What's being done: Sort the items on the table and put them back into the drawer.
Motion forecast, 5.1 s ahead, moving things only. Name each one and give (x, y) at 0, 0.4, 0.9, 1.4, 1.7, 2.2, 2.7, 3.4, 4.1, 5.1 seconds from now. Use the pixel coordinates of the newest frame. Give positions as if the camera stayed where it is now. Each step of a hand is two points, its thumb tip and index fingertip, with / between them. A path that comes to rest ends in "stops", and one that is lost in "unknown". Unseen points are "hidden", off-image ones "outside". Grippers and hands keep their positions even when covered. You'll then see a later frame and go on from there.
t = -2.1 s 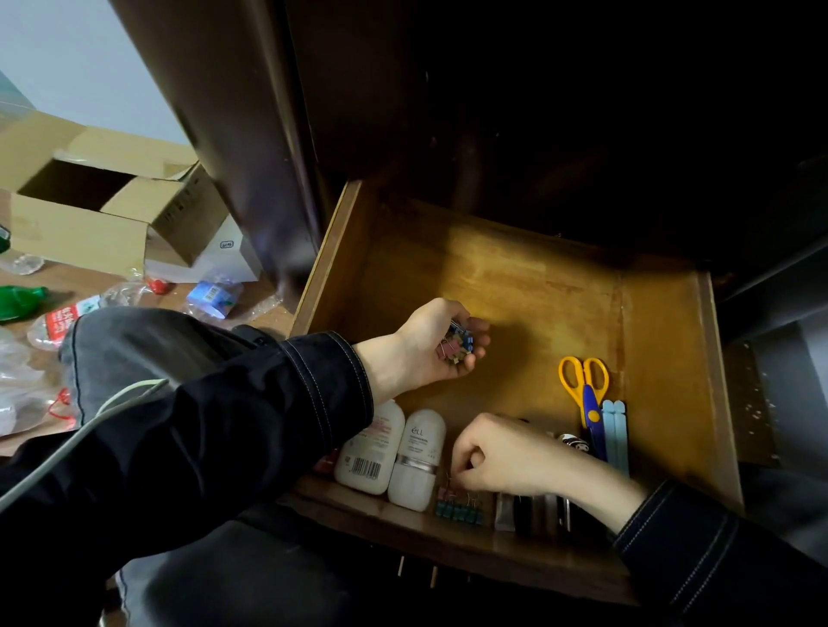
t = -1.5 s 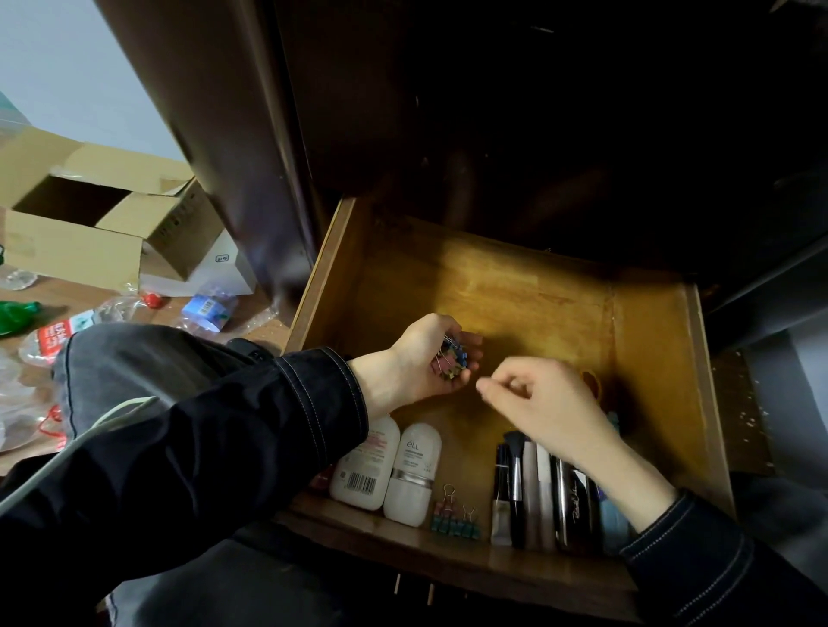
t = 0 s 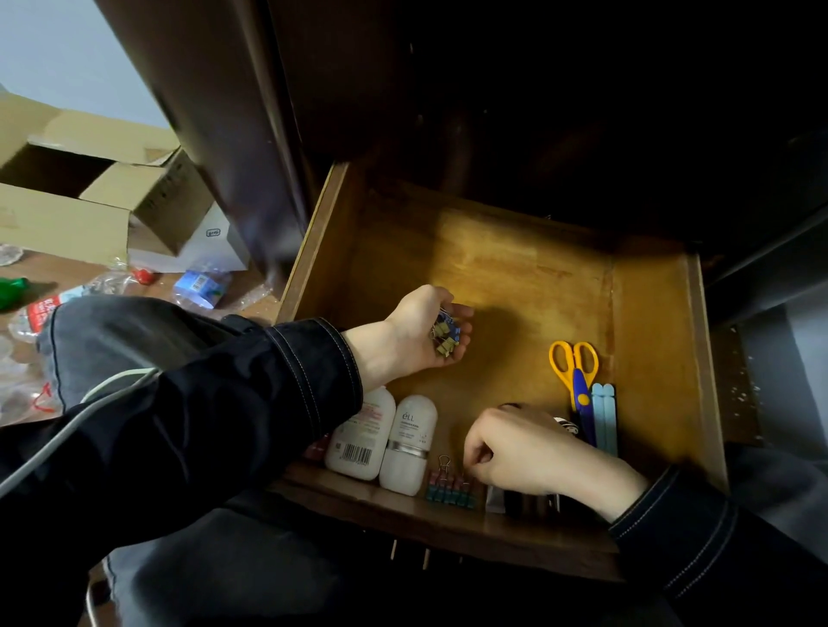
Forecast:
small yellow binder clips: (445, 348) (445, 346) (445, 346) (470, 359) (478, 365) (461, 435) (449, 460) (444, 469) stops
small yellow binder clips: (440, 331) (440, 330) (440, 329) (455, 339) (464, 344) (447, 335) (449, 330) (449, 330) (476, 348) (489, 333)
left hand: (450, 308)/(472, 318) (450, 306)/(472, 316) (451, 309)/(471, 317) (480, 313)/(493, 340) (472, 305)/(494, 330) (466, 313)/(469, 318) (457, 324)/(476, 311) (456, 322)/(474, 311) (493, 322)/(509, 330) (481, 321)/(485, 325)
right hand: (473, 459)/(470, 476) (474, 464)/(472, 482) (468, 454)/(459, 465) (463, 359)/(469, 355) (463, 372)/(475, 369) (456, 418)/(462, 425) (446, 442)/(450, 448) (440, 452)/(440, 452) (478, 342)/(490, 345) (497, 330)/(501, 330)

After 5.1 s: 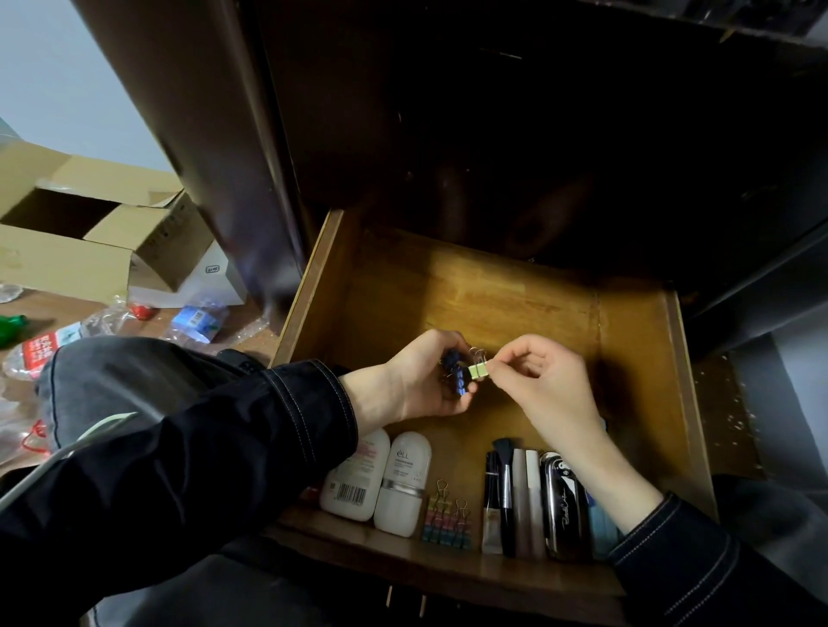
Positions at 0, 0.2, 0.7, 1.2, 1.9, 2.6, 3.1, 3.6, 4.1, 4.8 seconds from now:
small yellow binder clips: (479, 371) (488, 369) (473, 486) (459, 508) stops
small blue binder clips: hidden hidden hidden hidden (460, 381) (486, 391) (485, 398) (497, 374) (487, 389) (443, 485)
left hand: (471, 358)/(476, 362) (482, 368)/(487, 365) (459, 359)/(468, 359) (460, 361)/(469, 362) (461, 362)/(472, 361) (477, 363)/(478, 366) (464, 385)/(478, 372) (471, 379)/(472, 371) (457, 362)/(470, 364) (452, 359)/(465, 358)
right hand: (487, 367)/(491, 367) (494, 365)/(498, 350) (472, 470)/(477, 478) (461, 496)/(459, 498) (466, 489)/(461, 501) (477, 396)/(477, 389) (491, 386)/(482, 373) (512, 362)/(494, 356) (484, 376)/(491, 383) (441, 469)/(443, 478)

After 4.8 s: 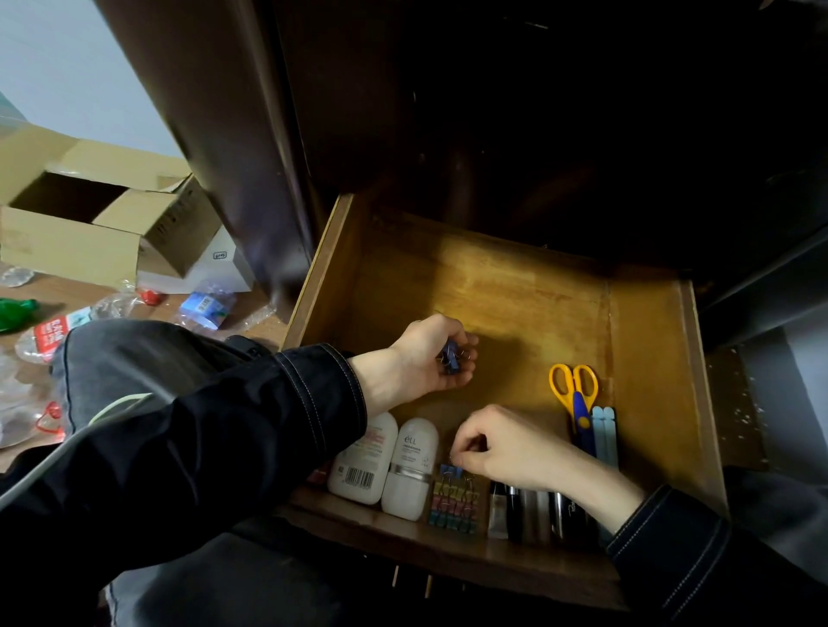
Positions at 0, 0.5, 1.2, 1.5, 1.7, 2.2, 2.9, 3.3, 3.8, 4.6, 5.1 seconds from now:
small blue binder clips: hidden hidden (484, 372) (497, 346) (499, 352) (503, 364) (478, 464) (470, 480) stops
small blue binder clips: hidden hidden (487, 394) (468, 387) (473, 381) (470, 374) (455, 359) (453, 359) (454, 358) (488, 383) (464, 459)
left hand: (461, 347)/(475, 346) (464, 343)/(475, 345) (492, 343)/(505, 363) (485, 341)/(501, 371) (495, 345)/(503, 366) (494, 369)/(504, 356) (471, 349)/(479, 344) (468, 349)/(478, 345) (463, 343)/(479, 345) (476, 374)/(496, 358) (458, 336)/(447, 325)
right hand: (449, 456)/(450, 464) (451, 443)/(453, 453) (484, 377)/(482, 359) (507, 346)/(504, 337) (503, 354)/(499, 349) (509, 350)/(502, 348) (478, 450)/(483, 454) (471, 465)/(473, 477) (474, 461)/(469, 475) (495, 368)/(492, 373) (465, 443)/(467, 452)

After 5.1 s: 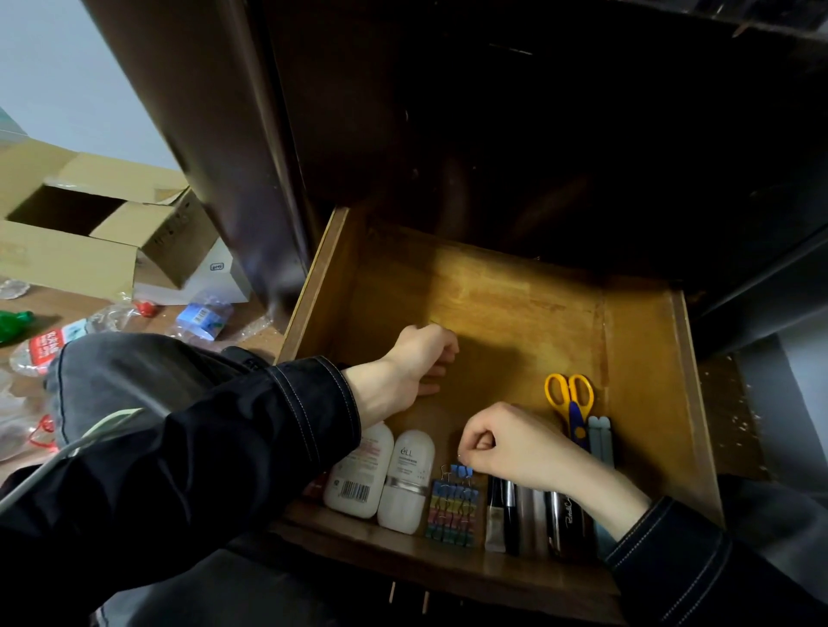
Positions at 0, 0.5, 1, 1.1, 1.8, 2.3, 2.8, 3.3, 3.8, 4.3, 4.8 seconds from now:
large pink binder clips: hidden hidden hidden hidden outside outside outside outside outside (719, 172) (481, 376)
black jar with pink lid: hidden hidden hidden hidden outside outside outside outside outside outside (591, 379)
small clear bottle with white cap: hidden hidden hidden hidden outside outside outside outside outside outside (563, 348)
left hand: (454, 347)/(443, 335) (454, 344)/(444, 338) (455, 346)/(446, 339) (455, 344)/(447, 338) (457, 345)/(452, 340) (633, 162)/(642, 196) outside outside unknown
right hand: (462, 454)/(464, 464) (459, 461)/(461, 471) (456, 461)/(460, 471) (456, 463)/(461, 474) (461, 409)/(472, 446) (696, 183)/(674, 225) outside outside outside outside (539, 347)/(540, 324)

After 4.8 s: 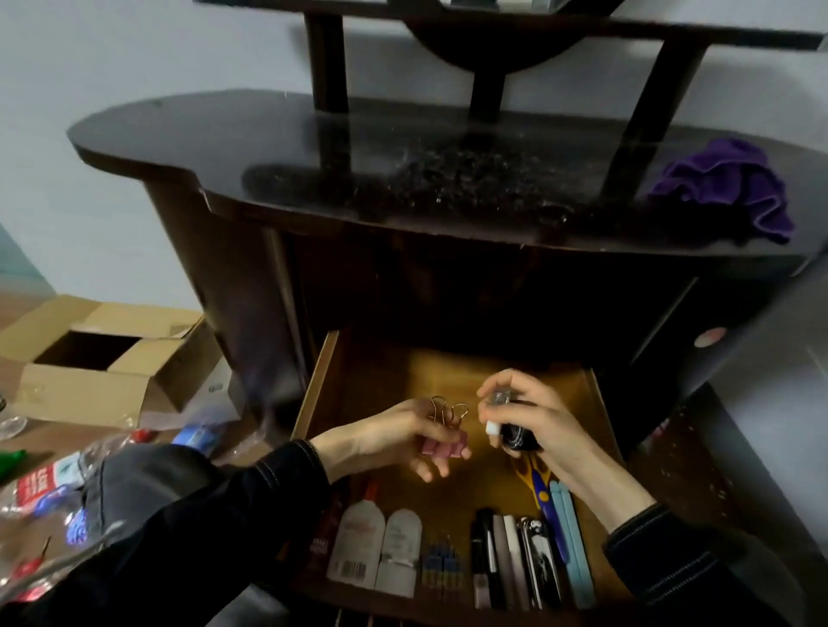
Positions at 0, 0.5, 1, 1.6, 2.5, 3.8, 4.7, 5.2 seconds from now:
large pink binder clips: (444, 443) (453, 471) (443, 511) (446, 519) (438, 519) stops
black jar with pink lid: (519, 434) (497, 455) (472, 479) (483, 476) (500, 470) (514, 492) (508, 488) (504, 485)
small clear bottle with white cap: (495, 414) (483, 458) (468, 497) (469, 506) (477, 454) (450, 418) (371, 425) (328, 446)
left hand: (461, 438)/(464, 439) (426, 450)/(423, 425) (417, 425)/(425, 429) (419, 422)/(425, 430) (480, 481)/(480, 449) (450, 421)/(451, 427) (343, 383)/(349, 378) (336, 403)/(341, 398)
right hand: (478, 415)/(478, 399) (461, 439)/(458, 448) (443, 482)/(443, 492) (442, 493)/(447, 508) (479, 448)/(471, 453) (525, 479)/(502, 472) (382, 453)/(386, 437) (352, 451)/(364, 427)

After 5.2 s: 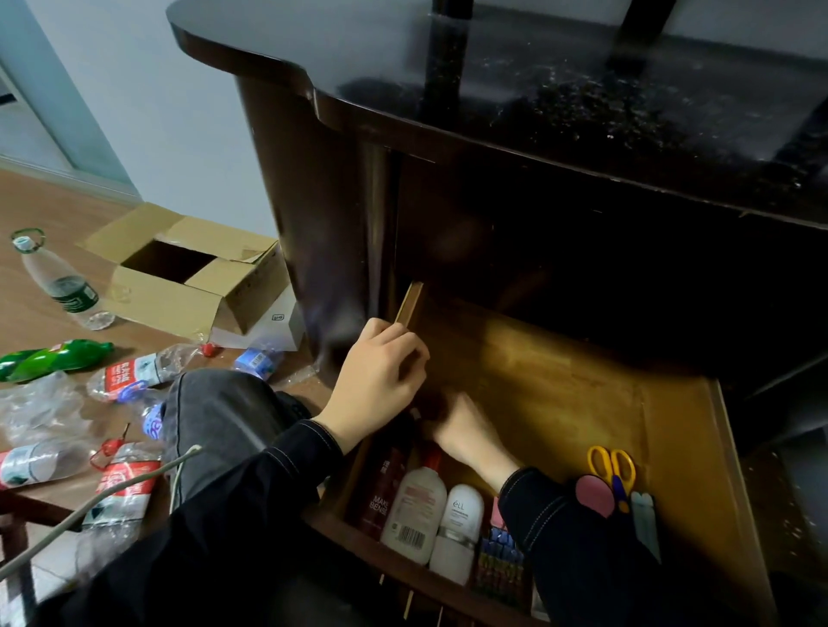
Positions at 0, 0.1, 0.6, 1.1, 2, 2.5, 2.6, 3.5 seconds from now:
small clear bottle with white cap: (417, 416) (417, 418) (417, 443) (446, 464) (446, 464) (446, 464) (446, 464) hidden
wooden drawer: (546, 472) (546, 472) (546, 472) (546, 472) (536, 469) (543, 404) (542, 385) (532, 362)
left hand: (416, 363)/(423, 359) (416, 363)/(423, 359) (417, 364)/(423, 359) (417, 366)/(426, 361) outside/(468, 586) (495, 496)/(487, 471) (497, 459)/(490, 437) (521, 382)/(470, 313)
right hand: (418, 413)/(431, 389) (416, 418)/(422, 397) (415, 427)/(422, 428) (431, 433)/(431, 423) outside (596, 536)/(599, 507) (594, 499)/(602, 472) (585, 378)/(645, 367)

